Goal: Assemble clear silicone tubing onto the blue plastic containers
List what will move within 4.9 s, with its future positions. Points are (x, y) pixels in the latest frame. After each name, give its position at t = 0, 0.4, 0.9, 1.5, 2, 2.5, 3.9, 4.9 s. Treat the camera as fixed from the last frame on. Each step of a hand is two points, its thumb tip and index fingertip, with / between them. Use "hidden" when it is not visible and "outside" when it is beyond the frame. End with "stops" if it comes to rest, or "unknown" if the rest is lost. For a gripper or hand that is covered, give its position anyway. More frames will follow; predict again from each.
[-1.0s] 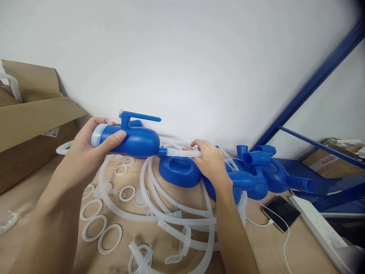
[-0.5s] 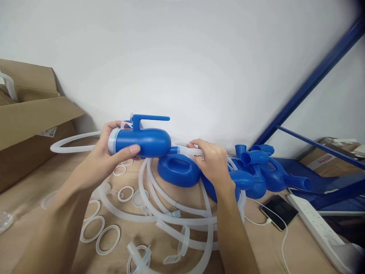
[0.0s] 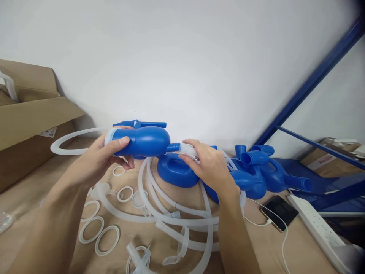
blue funnel cup with white lid and hook: (141, 142) (139, 153) (153, 161) (143, 150) (124, 131) (140, 140) (129, 138) (159, 144)
blue plastic jug: (179, 170) (179, 170) (179, 170) (179, 170) (179, 170) (179, 170) (179, 170) (190, 139)
clear silicone tube with metal clip: (189, 150) (185, 162) (194, 163) (184, 156) (194, 135) (205, 146) (196, 145) (239, 143)
left hand: (132, 137)/(136, 132) (129, 153)/(129, 136) (157, 178)/(145, 148) (144, 157)/(133, 135) (118, 132)/(108, 122) (135, 141)/(125, 129) (126, 143)/(113, 125) (146, 133)/(152, 147)
right hand: (181, 154)/(182, 144) (188, 152)/(188, 168) (193, 143)/(199, 170) (186, 143)/(180, 159) (194, 144)/(183, 151) (184, 146)/(178, 164) (170, 162)/(164, 158) (188, 142)/(194, 138)

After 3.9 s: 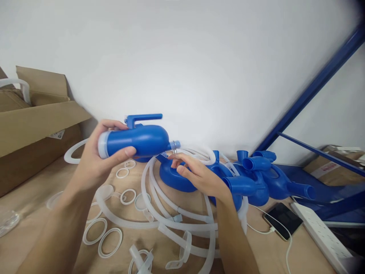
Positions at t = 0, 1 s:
blue funnel cup with white lid and hook: (138, 142) (164, 148)
blue plastic jug: (177, 175) (195, 144)
clear silicone tube with metal clip: (200, 150) (241, 148)
left hand: (136, 147)/(123, 129) (152, 137)/(157, 151)
right hand: (175, 165)/(168, 161) (192, 146)/(197, 143)

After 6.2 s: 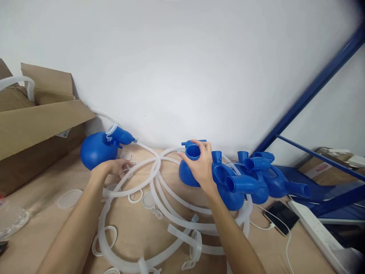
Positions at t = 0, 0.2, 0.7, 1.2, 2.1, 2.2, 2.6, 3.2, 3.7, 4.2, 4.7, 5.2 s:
blue plastic jug: (189, 172) (184, 176) (192, 170) (181, 169) (181, 174) (182, 174) (184, 177) (186, 178) (186, 179) (182, 178) (190, 179) (190, 179)
open blue funnel cup: (193, 144) (181, 147) (167, 154) (163, 154) (167, 159) (169, 160) (169, 162) (168, 162) (168, 160) (160, 145) (170, 162) (183, 156)
right hand: (181, 150)/(190, 140) (173, 157)/(182, 145) (207, 168)/(198, 159) (204, 158)/(202, 151) (202, 157)/(201, 152) (201, 155)/(200, 151) (163, 172)/(168, 151) (165, 172)/(166, 155) (165, 172)/(173, 150) (168, 165)/(178, 146) (175, 170)/(179, 156) (188, 159)/(188, 148)

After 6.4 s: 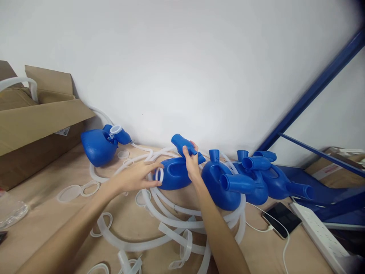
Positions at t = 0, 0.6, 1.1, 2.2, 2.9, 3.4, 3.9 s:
open blue funnel cup: (184, 145) (176, 147) (174, 152) (172, 149) stops
small white plastic ring: (159, 176) (173, 182) (165, 176) (195, 160) stops
left hand: (157, 182)/(163, 170) (171, 188)/(178, 177) (166, 180)/(171, 171) (167, 177)/(163, 154) stops
right hand: (185, 146)/(190, 141) (174, 149)/(182, 147) (169, 161)/(178, 145) (195, 158)/(192, 163) (184, 162)/(189, 154) (185, 162)/(188, 153) (185, 161)/(189, 151)

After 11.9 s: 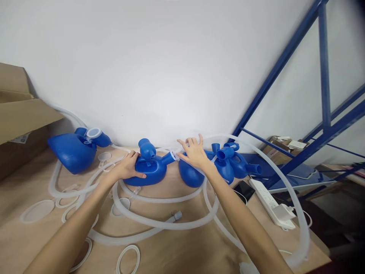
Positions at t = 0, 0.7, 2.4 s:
open blue funnel cup: (147, 149) (142, 149) (137, 148)
clear silicone tube with cap: (274, 167) (263, 186) (242, 181)
right hand: (177, 153)/(178, 140) (169, 160)/(178, 149) (163, 162)/(167, 153)

